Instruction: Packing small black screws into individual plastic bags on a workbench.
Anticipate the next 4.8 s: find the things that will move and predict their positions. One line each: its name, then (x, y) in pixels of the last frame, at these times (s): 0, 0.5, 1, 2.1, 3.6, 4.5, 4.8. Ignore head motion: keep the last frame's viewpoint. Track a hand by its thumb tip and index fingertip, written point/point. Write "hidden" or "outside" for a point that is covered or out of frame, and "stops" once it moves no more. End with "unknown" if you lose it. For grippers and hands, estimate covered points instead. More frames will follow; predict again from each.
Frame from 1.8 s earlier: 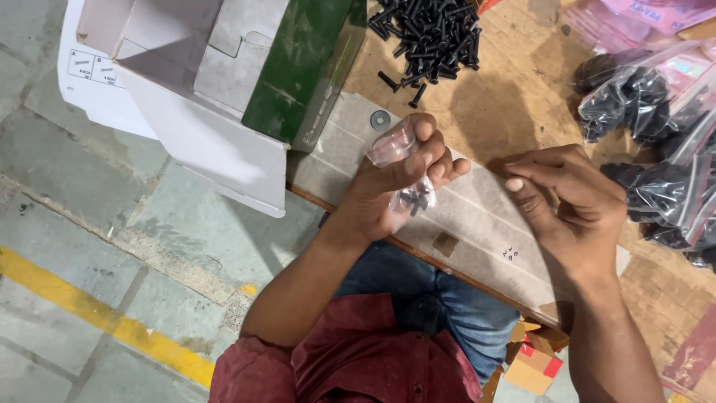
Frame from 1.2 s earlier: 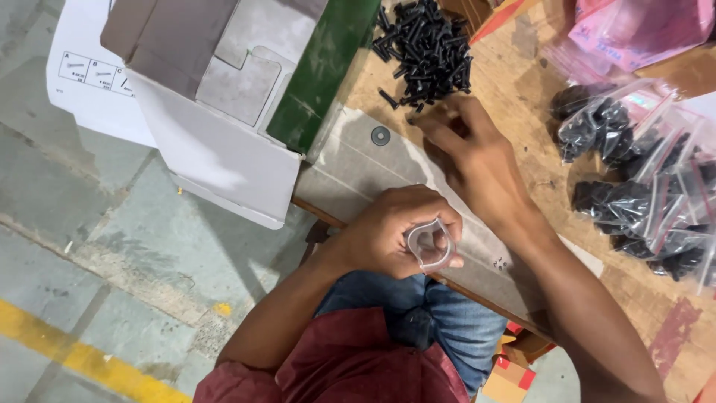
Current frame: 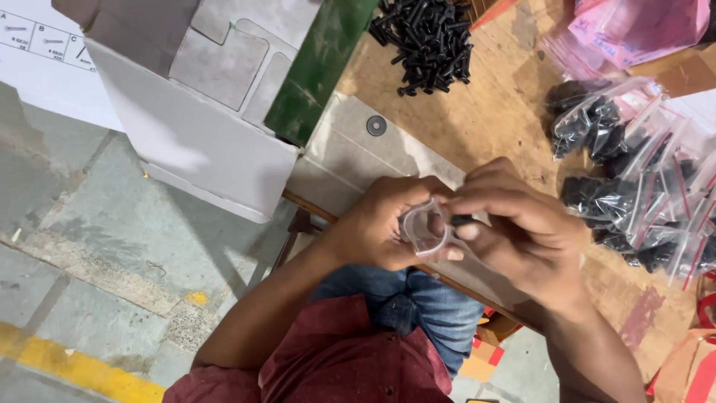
small clear zip bag: (426, 228) (422, 210) (368, 156) (363, 159) (470, 196) (466, 208) (458, 217)
black screws: (461, 219) (416, 217) hidden hidden hidden hidden hidden
black screws: hidden hidden hidden (463, 133) (522, 202) hidden hidden
left hand: (455, 262)/(452, 223) (456, 246)/(450, 215) (414, 171)/(398, 146) (409, 174)/(395, 145) (508, 204)/(500, 167) (504, 222)/(513, 167) (501, 217)/(509, 165)
right hand: (466, 235)/(464, 204) (515, 223)/(525, 203) (450, 112)/(453, 91) (469, 146)/(469, 127) (534, 217)/(575, 195) (530, 246)/(504, 181) (525, 244)/(487, 183)

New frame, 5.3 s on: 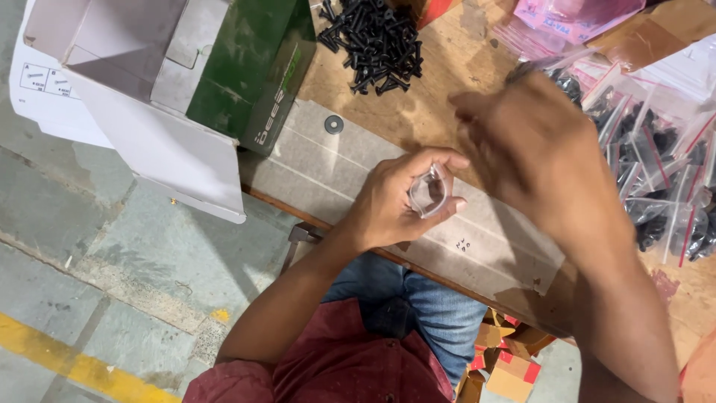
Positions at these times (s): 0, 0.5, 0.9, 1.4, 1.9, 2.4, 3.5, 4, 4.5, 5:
small clear zip bag: (427, 191) (430, 210) (430, 212) (429, 213) (426, 201) (429, 203) (427, 205) (429, 201) (425, 204) (425, 206)
black screws: hidden (408, 91) (420, 110) (438, 137) (460, 172) hidden hidden hidden hidden hidden
left hand: (461, 207)/(454, 169) (458, 223)/(469, 183) (459, 229)/(467, 187) (460, 229)/(468, 184) (459, 220)/(461, 172) (462, 220)/(465, 174) (458, 219)/(458, 174) (462, 217)/(464, 173) (459, 220)/(460, 176) (456, 219)/(458, 174)
right hand: (458, 153)/(457, 106) (412, 99)/(415, 88) (391, 103)/(377, 69) (415, 99)/(391, 79) (491, 175)/(482, 150) (498, 129)/(497, 108) (510, 155)/(486, 130) (484, 77)/(476, 51) (461, 53)/(458, 42) (431, 61)/(417, 37)

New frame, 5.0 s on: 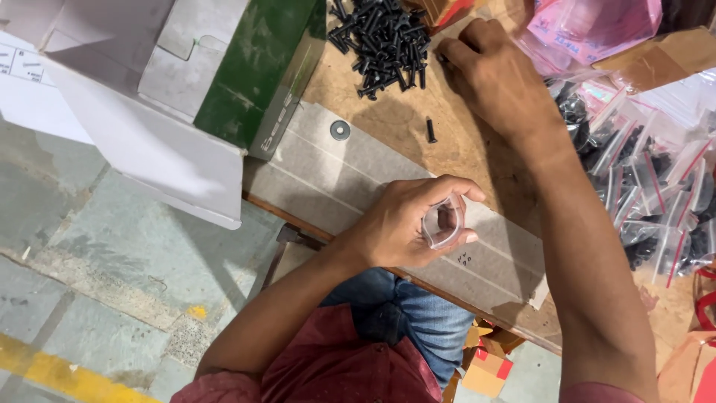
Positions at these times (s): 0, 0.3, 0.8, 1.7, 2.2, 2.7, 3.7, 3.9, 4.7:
black screw: (431, 131) (431, 131) (431, 131) (437, 82) (437, 83) (445, 221) hidden hidden hidden
black screw: (442, 59) (475, 95) (470, 221) hidden hidden hidden hidden hidden hidden
black screw: hidden hidden hidden hidden hidden hidden (426, 90) (444, 101) (516, 145)
left hand: (472, 238)/(480, 193) (473, 237)/(482, 193) (468, 240)/(470, 196) (471, 245)/(473, 212) (470, 249)/(471, 215) (465, 242)/(470, 196) (469, 254)/(475, 217) (471, 253)/(474, 218) (469, 243)/(474, 209)
right hand: (453, 69)/(443, 43) (485, 113)/(477, 88) (469, 244)/(461, 208) (436, 95)/(442, 92) (440, 96)/(454, 93) (486, 234)/(478, 212) (421, 98)/(437, 82) (441, 119)/(443, 102) (503, 189)/(508, 163)

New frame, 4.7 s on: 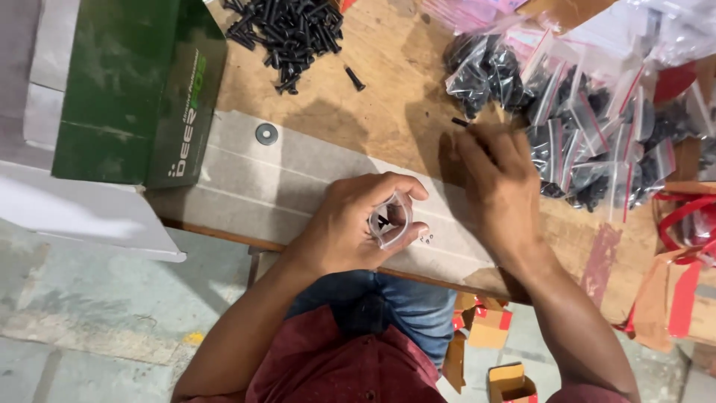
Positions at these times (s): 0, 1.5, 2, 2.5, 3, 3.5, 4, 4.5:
black screws: (355, 78) (355, 78) (378, 100) (405, 125) (439, 156) (410, 212) hidden hidden
left hand: (424, 232)/(422, 197) (425, 244)/(424, 206) (424, 247)/(422, 209) (423, 248)/(421, 214) (423, 244)/(421, 205) (420, 240)/(413, 192) (414, 255)/(414, 209) (415, 242)/(434, 179)
right hand: (455, 169)/(454, 142) (360, 115)/(374, 100) (322, 97)/(304, 71) (311, 103)/(290, 74) (437, 146)/(424, 148) (460, 224)/(423, 204) (432, 233)/(403, 209) (435, 256)/(392, 221)

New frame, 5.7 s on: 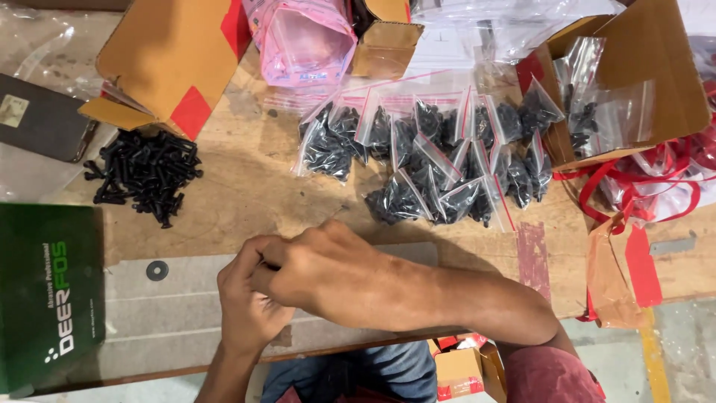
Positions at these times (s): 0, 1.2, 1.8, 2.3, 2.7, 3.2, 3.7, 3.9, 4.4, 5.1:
small clear zip bag: hidden (277, 311) (285, 319) (287, 316) (297, 322) (274, 297) (269, 290) stops
black screws: hidden hidden (188, 166) (222, 165) (204, 242) (251, 233) (253, 285) (266, 292) hidden hidden
black screw: hidden hidden hidden (96, 202) (96, 202) (96, 202) (96, 202) (96, 202) (154, 168) (193, 311)
left hand: (301, 274)/(285, 246) (311, 302)/(286, 293) (315, 317)/(291, 303) (316, 314)/(292, 300) (324, 324)/(304, 306) (308, 301)/(287, 284) (300, 288)/(279, 265) (299, 286)/(276, 270) (301, 290)/(275, 275) (303, 284)/(279, 262)
right hand: (294, 291)/(271, 283) (223, 198)/(218, 170) (197, 174)/(177, 151) (219, 182)/(210, 151) (207, 241)/(180, 228) (257, 238)/(241, 224) (265, 308)/(243, 283) (264, 258)/(250, 236) (197, 157)/(181, 146) (311, 263)/(271, 247)

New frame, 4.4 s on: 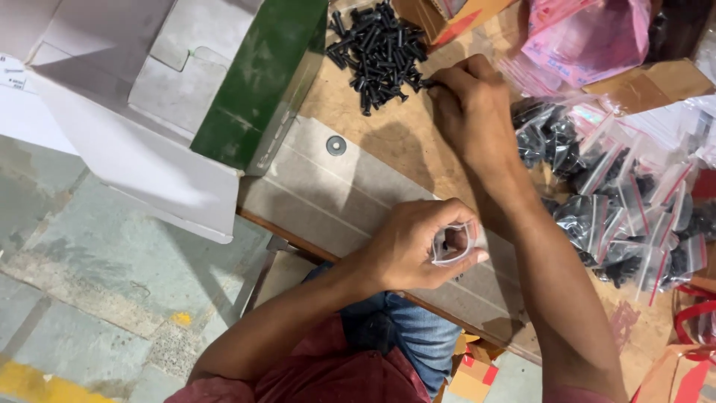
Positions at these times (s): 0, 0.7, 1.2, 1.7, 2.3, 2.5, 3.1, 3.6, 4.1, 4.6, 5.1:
small clear zip bag: (452, 243) (451, 239) (453, 244) (457, 251) (455, 249) (456, 246) (456, 244) (456, 246) (454, 247) (459, 256) (458, 260)
black screw: (427, 83) (483, 227) hidden hidden hidden hidden hidden hidden hidden hidden hidden
black screws: hidden (416, 89) (416, 89) (422, 90) (432, 99) (475, 125) (483, 245) (471, 250) hidden hidden hidden
left hand: (482, 258)/(470, 232) (480, 253)/(474, 223) (482, 259)/(474, 233) (486, 267)/(475, 240) (483, 264)/(474, 237) (484, 262)/(476, 237) (481, 259)/(480, 221) (479, 262)/(480, 224) (479, 263)/(479, 224) (488, 273)/(479, 245) (485, 276)/(477, 248)
right hand: (435, 93)/(432, 75) (515, 242)/(502, 209) (439, 136)/(440, 108) (428, 99)/(436, 81) (440, 107)/(440, 98) (481, 142)/(495, 134) (492, 275)/(486, 230) (483, 269)/(478, 232) (480, 269)/(470, 219) (386, 119)/(385, 83) (428, 121)/(429, 108)

